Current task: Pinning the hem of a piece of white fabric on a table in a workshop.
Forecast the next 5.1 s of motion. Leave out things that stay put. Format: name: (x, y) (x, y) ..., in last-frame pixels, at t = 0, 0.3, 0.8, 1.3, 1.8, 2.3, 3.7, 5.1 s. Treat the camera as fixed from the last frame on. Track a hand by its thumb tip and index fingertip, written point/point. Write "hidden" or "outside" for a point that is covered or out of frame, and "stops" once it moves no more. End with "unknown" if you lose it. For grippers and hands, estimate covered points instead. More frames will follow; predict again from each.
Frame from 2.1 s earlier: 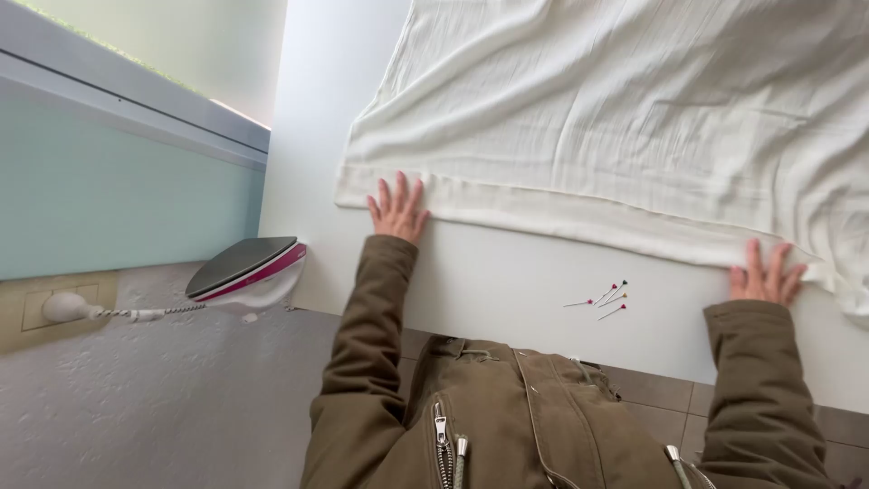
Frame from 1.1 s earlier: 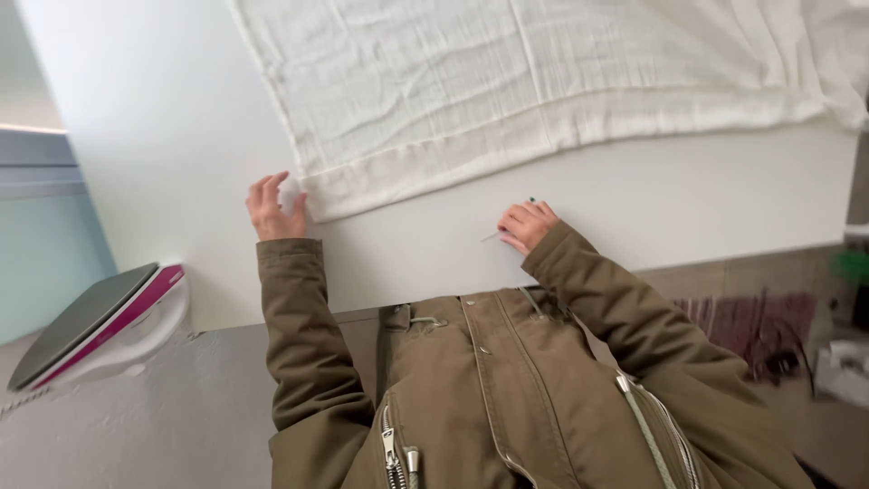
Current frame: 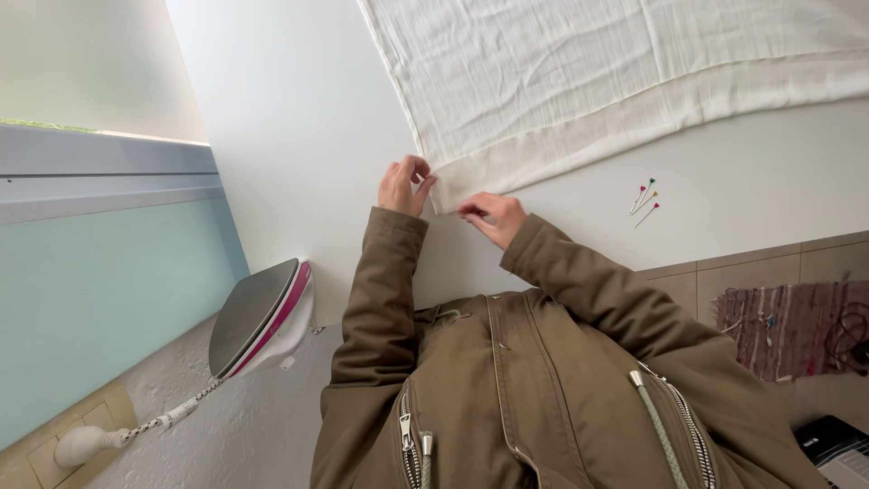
white fabric: (584, 82) (586, 80) (582, 81) (578, 85) (572, 85) (564, 97) (562, 90) (599, 71)
pink-headed pin: (458, 213) (435, 212) (433, 215) (432, 205) (430, 197) (433, 206) (431, 200) hidden
left hand: (434, 181)/(424, 173) (431, 180)/(425, 165) (427, 181)/(421, 163) (424, 182)/(418, 179) (426, 177)/(408, 168) (424, 178)/(405, 169) (425, 178)/(406, 168) (431, 218)/(441, 183)
right hand: (468, 218)/(462, 208) (446, 225)/(443, 220) (449, 231)/(438, 221) (445, 231)/(438, 222) (434, 210)/(431, 205) (435, 211)/(440, 209) (437, 205)/(441, 204) (525, 148)/(517, 128)

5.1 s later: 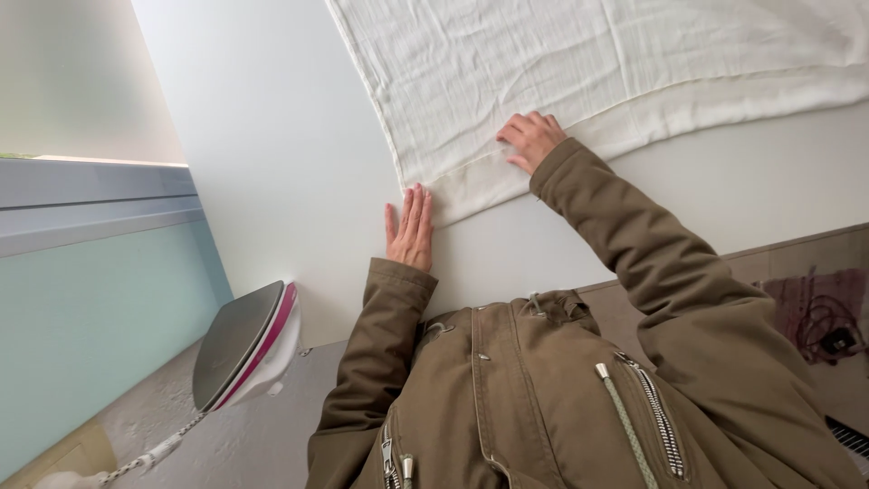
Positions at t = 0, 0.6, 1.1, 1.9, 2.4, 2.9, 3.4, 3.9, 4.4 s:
white fabric: (577, 84) (595, 78) (595, 83) (594, 84) (580, 81) (594, 80) (597, 74) (594, 70) (603, 74)
left hand: (419, 230)/(428, 195) (454, 236)/(426, 193) (460, 235)/(436, 191) (448, 233)/(424, 192) (495, 229)/(457, 190) (565, 226)/(544, 177) (577, 235)/(564, 185) (507, 207)/(490, 169) (458, 206)/(435, 175)
right hand: (509, 159)/(500, 140) (542, 174)/(547, 156) (561, 155)/(569, 139) (610, 122)/(621, 116) (608, 114)/(622, 111) (595, 133)/(610, 115) (539, 144)/(548, 137) (583, 129)/(574, 120) (575, 201)/(558, 155)

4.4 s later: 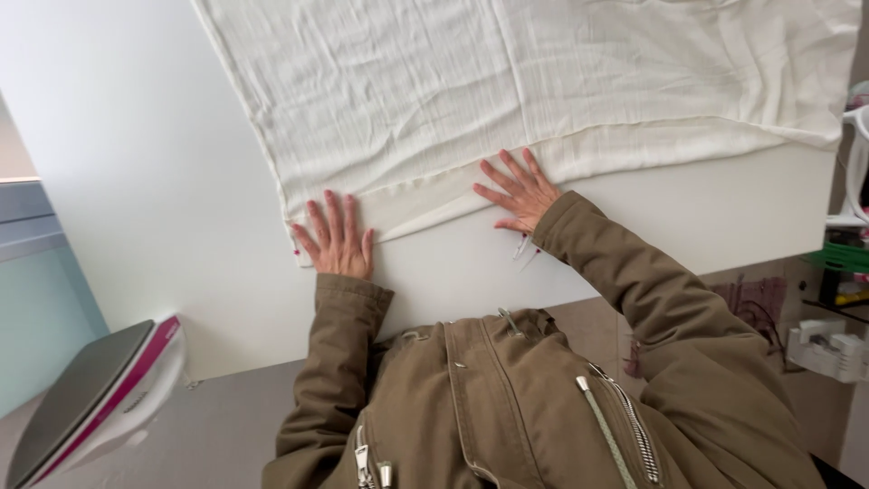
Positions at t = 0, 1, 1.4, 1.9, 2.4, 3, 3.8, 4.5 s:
white fabric: (509, 109) (463, 132) (463, 132) (463, 132) (463, 132) (463, 132) (463, 132) (488, 98)
green-headed pin: hidden hidden (505, 217) (406, 213) (402, 235) (407, 225) (400, 219) (399, 209)
left hand: (371, 228)/(346, 195) (290, 258)/(242, 239) (341, 250)/(352, 214) (384, 225)/(390, 193) (384, 226)/(390, 193) (383, 225)/(389, 194) (383, 232)/(391, 190) (365, 229)/(338, 195)
right hand: (494, 228)/(474, 182) (549, 222)/(546, 220) (528, 223)/(530, 217) (410, 212)/(414, 209) (412, 226)/(419, 225) (411, 223)/(418, 220) (405, 216)/(413, 219) (605, 168)/(635, 126)

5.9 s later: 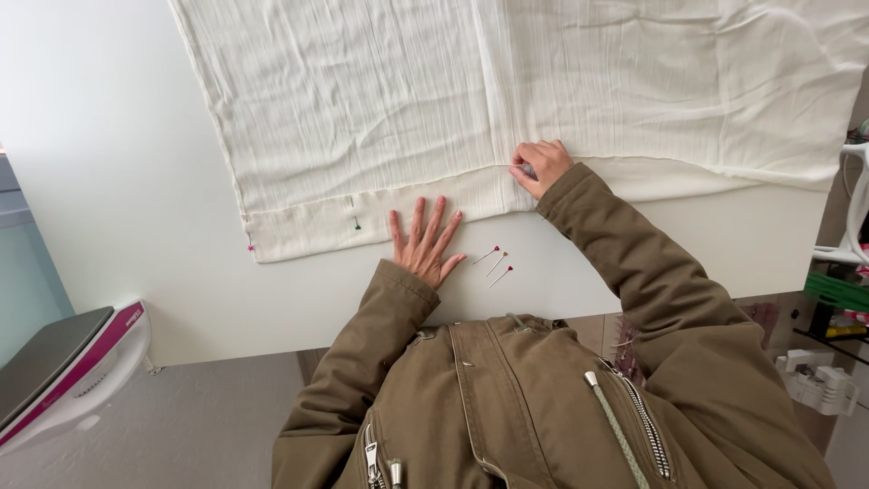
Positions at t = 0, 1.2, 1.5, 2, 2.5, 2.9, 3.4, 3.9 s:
white fabric: (509, 109) (470, 108) (470, 108) (470, 108) (470, 108) (470, 108) (470, 108) (472, 94)
red-headed pin: (489, 253) (475, 248) (472, 247) (470, 197) (473, 206) (468, 195) stops
left hand: (467, 256)/(458, 211) (444, 226)/(421, 183) (432, 219)/(407, 182) (445, 219)/(458, 181) (448, 219)/(460, 183) stops
right hand: (512, 169)/(519, 163) (489, 249)/(494, 253) (491, 244)/(496, 246) (470, 191)/(475, 188) (471, 207)/(475, 205) (466, 199)/(475, 196) (466, 202)/(481, 206) (465, 192)/(480, 193)

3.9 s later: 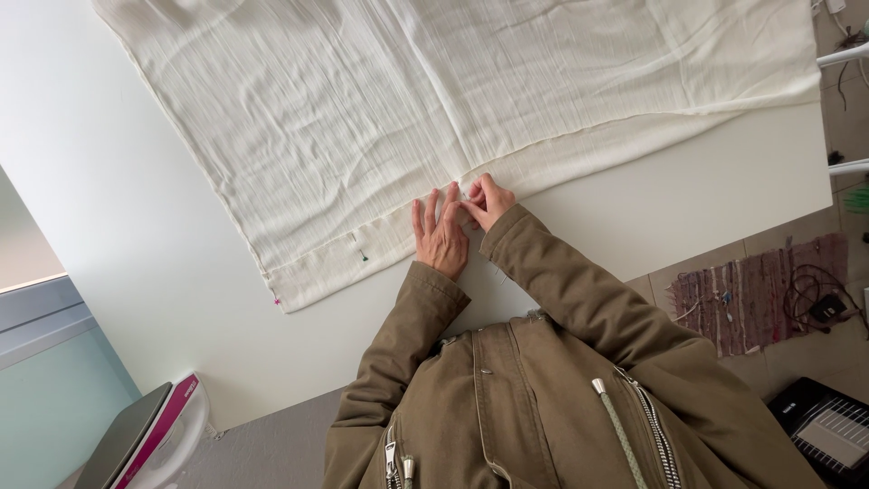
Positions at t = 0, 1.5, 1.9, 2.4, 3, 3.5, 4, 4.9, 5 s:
white fabric: (441, 109) (481, 107) (480, 65) (471, 61) (480, 63) (481, 91) (496, 110) (475, 120) (475, 121)
red-headed pin: (463, 201) (442, 201) stops
left hand: (454, 228)/(455, 196) (338, 232)/(293, 216) (353, 214)/(315, 195) outside (776, 282)/(817, 252) (362, 228)/(319, 215) (371, 226)/(329, 210) (409, 220)/(373, 196) (408, 221)/(373, 197)
right hand: (462, 199)/(477, 196) (769, 170)/(769, 154) (848, 85)/(842, 70) outside (831, 84)/(833, 73) (785, 95)/(779, 82) (574, 161)/(573, 141) (603, 163)/(605, 144) (608, 164)/(608, 149)

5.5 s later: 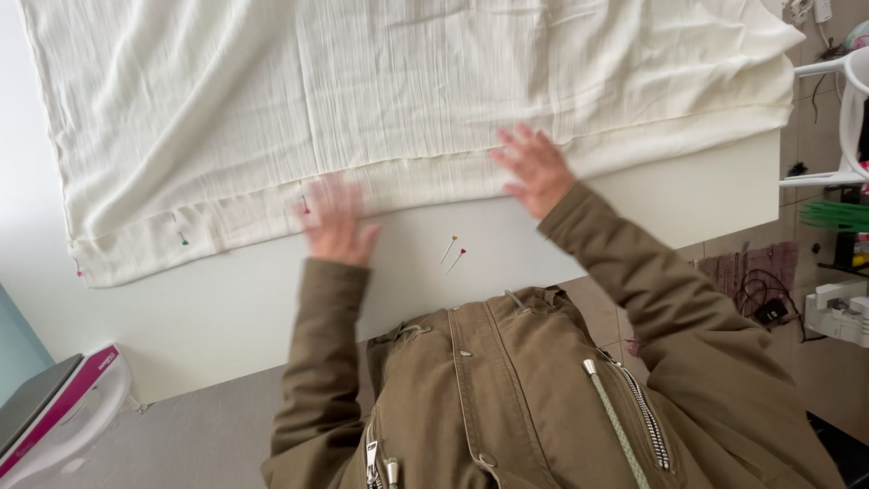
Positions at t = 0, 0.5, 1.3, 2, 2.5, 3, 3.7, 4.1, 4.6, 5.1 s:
white fabric: (394, 115) (394, 115) (394, 115) (394, 115) (384, 119) (384, 120) (374, 113) stops
yellow-headed pin: (449, 246) (449, 246) (441, 241) (446, 149) (421, 170) (420, 160) (435, 178) (434, 190) (433, 182) (428, 182)
left hand: (379, 224)/(352, 183) (433, 238)/(425, 189) (404, 253)/(390, 203) (441, 247)/(437, 198) (454, 260)/(450, 209) (454, 256)/(451, 206) (427, 199)/(432, 173) (427, 197)/(429, 175) (423, 197)/(427, 178) (423, 199)/(422, 179)
right hand: (506, 184)/(495, 151) (471, 231)/(463, 183) (468, 230)/(467, 231) (461, 156)/(461, 142) (436, 177)/(445, 168) (440, 163)/(452, 157) (443, 183)/(452, 184) (439, 194)/(450, 194) (434, 187)/(446, 190) (432, 185)/(446, 186)

